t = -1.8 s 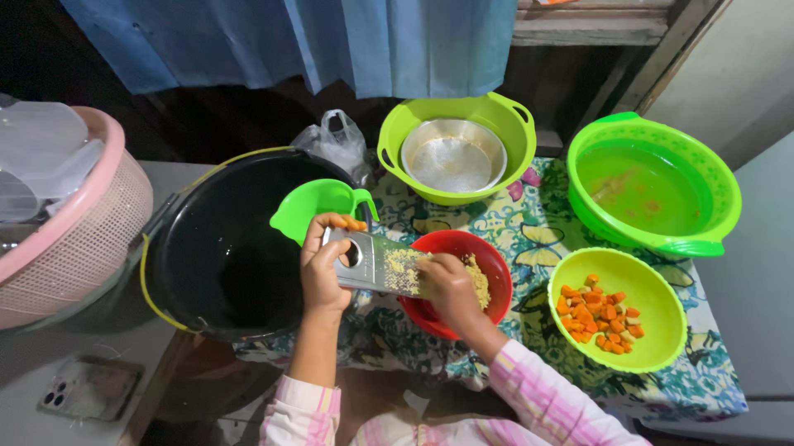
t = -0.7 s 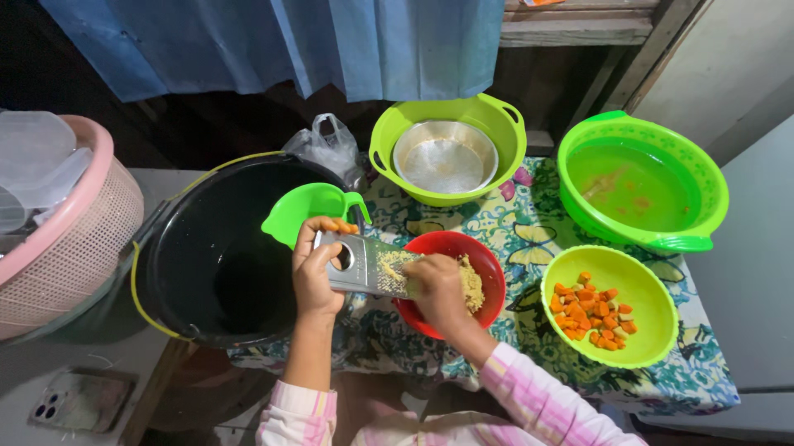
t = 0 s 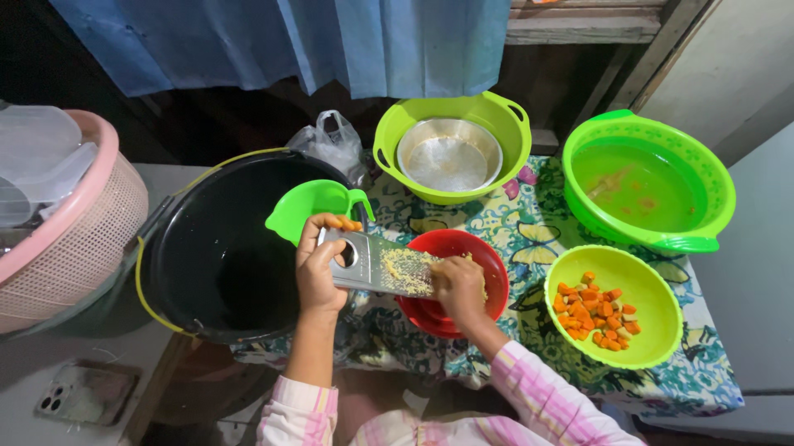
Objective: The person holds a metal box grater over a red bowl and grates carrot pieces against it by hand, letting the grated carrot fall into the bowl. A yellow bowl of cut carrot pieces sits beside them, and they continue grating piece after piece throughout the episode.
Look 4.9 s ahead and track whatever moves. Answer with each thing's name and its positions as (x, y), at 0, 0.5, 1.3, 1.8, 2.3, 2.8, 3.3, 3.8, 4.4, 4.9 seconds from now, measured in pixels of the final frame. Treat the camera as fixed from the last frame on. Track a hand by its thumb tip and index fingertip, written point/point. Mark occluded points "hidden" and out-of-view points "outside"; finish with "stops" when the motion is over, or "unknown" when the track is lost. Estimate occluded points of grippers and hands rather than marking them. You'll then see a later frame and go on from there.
small yellowish root piece: (434, 266) (441, 266) (427, 261) (438, 263) (438, 263) (428, 262) (443, 266) (445, 266) (426, 264) (405, 268)
right hand: (433, 269)/(430, 264) (439, 268)/(432, 259) (430, 271)/(424, 261) (439, 268)/(434, 259) (437, 263)/(433, 258) (431, 268)/(426, 262) (442, 267)/(444, 262) (446, 262)/(443, 255) (427, 265)/(423, 261) (415, 275)/(408, 265)

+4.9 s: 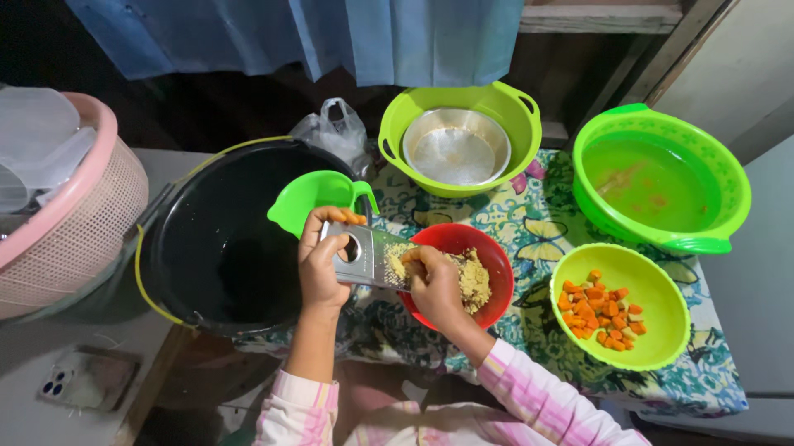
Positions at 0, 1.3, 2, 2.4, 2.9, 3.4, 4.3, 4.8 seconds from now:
small yellowish root piece: (408, 261) (445, 263) (423, 268) (430, 265) (444, 263) (437, 262) (444, 268) hidden
right hand: (418, 269)/(411, 259) (451, 262)/(442, 255) (425, 270)/(420, 265) (429, 261)/(430, 258) (441, 263)/(441, 260) (435, 257)/(434, 253) (444, 260)/(442, 255) (394, 284)/(383, 268)

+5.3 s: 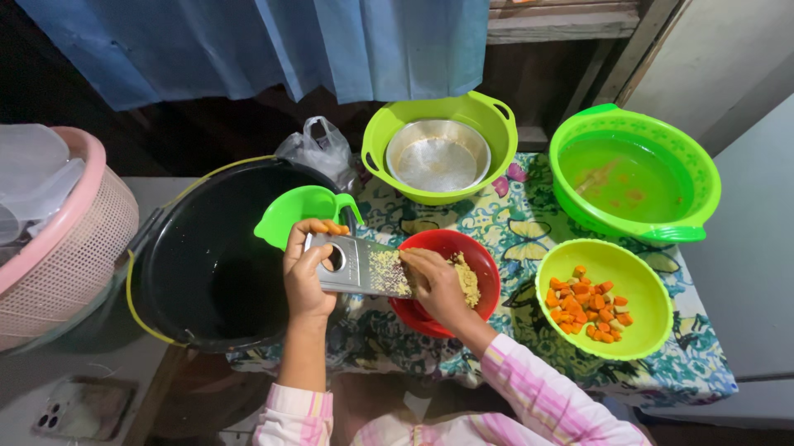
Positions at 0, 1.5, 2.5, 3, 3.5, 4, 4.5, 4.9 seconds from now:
small yellowish root piece: hidden (578, 275) (523, 290) (493, 298) (423, 273) (437, 267) stops
left hand: (327, 251)/(324, 229) (303, 252)/(297, 228) (304, 252)/(298, 227) (317, 252)/(313, 229) (327, 250)/(324, 227) stops
right hand: (416, 272)/(403, 252) (589, 274)/(579, 260) (475, 302)/(478, 282) (493, 306)/(488, 291) (435, 289)/(423, 270) (433, 271)/(432, 264) (436, 267)/(433, 259) (437, 267)/(427, 253)

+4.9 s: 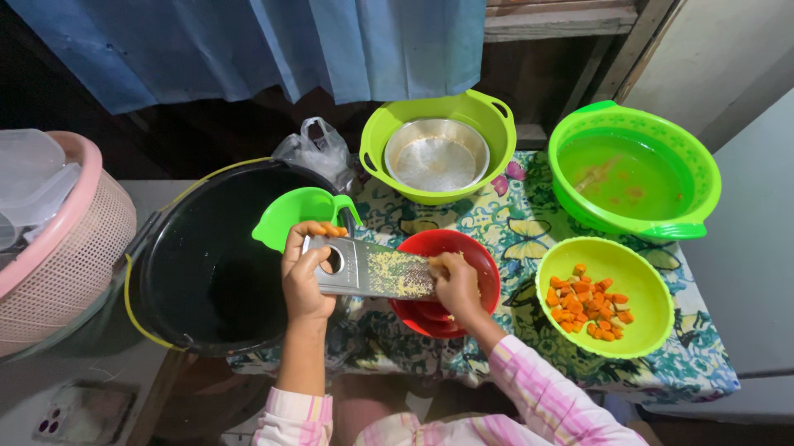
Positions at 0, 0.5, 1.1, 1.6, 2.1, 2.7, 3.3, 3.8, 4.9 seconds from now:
small yellowish root piece: (435, 265) (434, 266) (406, 264) (390, 271) (398, 271) (398, 276) (409, 272) (419, 267) (385, 272)
right hand: (437, 267)/(426, 253) (430, 263)/(426, 254) (415, 275)/(406, 266) (402, 286)/(394, 274) (407, 280)/(401, 272) (395, 280)/(394, 274) (408, 274)/(407, 265) (416, 269)/(417, 260) (389, 279)/(389, 276)

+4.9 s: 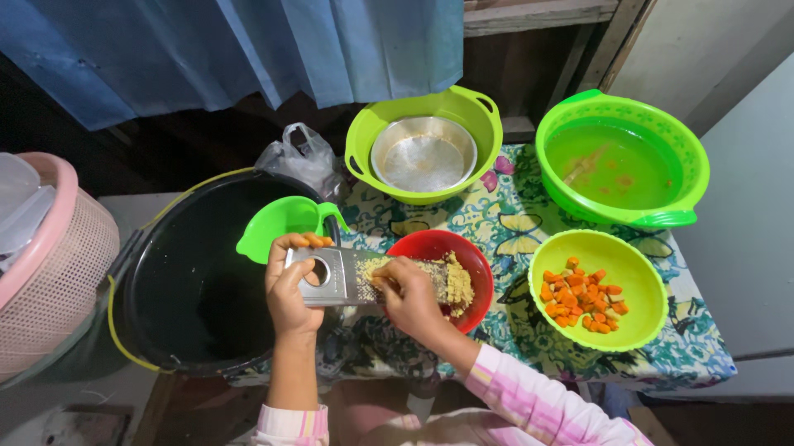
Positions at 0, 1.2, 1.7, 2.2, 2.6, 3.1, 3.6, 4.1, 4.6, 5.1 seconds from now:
small yellowish root piece: (378, 276) (427, 265) (429, 261) (427, 262) (388, 267) (391, 268) (410, 272) (429, 270) (434, 271) (435, 267)
left hand: (309, 265)/(303, 242) (313, 264)/(306, 241) (314, 264)/(307, 241) (315, 264)/(309, 241) (314, 264)/(308, 242) (314, 265)/(307, 242) (311, 264)/(305, 241) (313, 264)/(307, 240) (315, 263)/(310, 240) (328, 259)/(321, 236)
right hand: (383, 283)/(382, 280) (419, 256)/(420, 255) (423, 259)/(425, 252) (428, 260)/(424, 253) (404, 279)/(392, 269) (398, 285)/(389, 272) (417, 278)/(409, 272) (425, 272)/(418, 267) (432, 271)/(426, 268) (435, 265)/(429, 261)

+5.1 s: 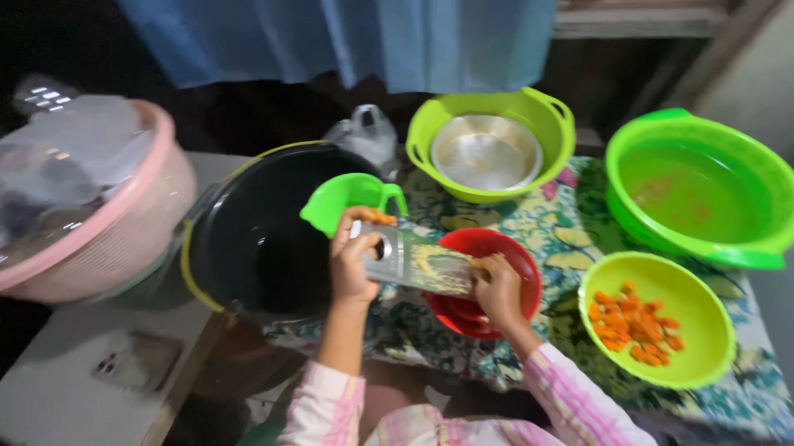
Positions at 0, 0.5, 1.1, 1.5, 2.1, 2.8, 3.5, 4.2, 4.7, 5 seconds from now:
flat metal grater: (417, 261) (437, 250) (434, 258) (420, 262) (407, 260) stops
small yellowish root piece: (476, 268) (487, 260) (482, 264) (485, 268) (452, 265) (448, 262) (457, 270) (433, 267) (434, 268) (460, 266)
left hand: (374, 239)/(372, 216) (402, 223)/(401, 205) (397, 232)/(393, 209) (378, 238)/(374, 214) (366, 240)/(363, 217) stops
right hand: (476, 266)/(471, 261) (481, 256)/(479, 248) (480, 264)/(475, 256) (482, 264)/(476, 260) (458, 270)/(450, 262) (452, 271)/(445, 261) (455, 270)/(452, 262) (438, 269)/(434, 264) (436, 271)/(434, 265) (455, 266)/(455, 262)

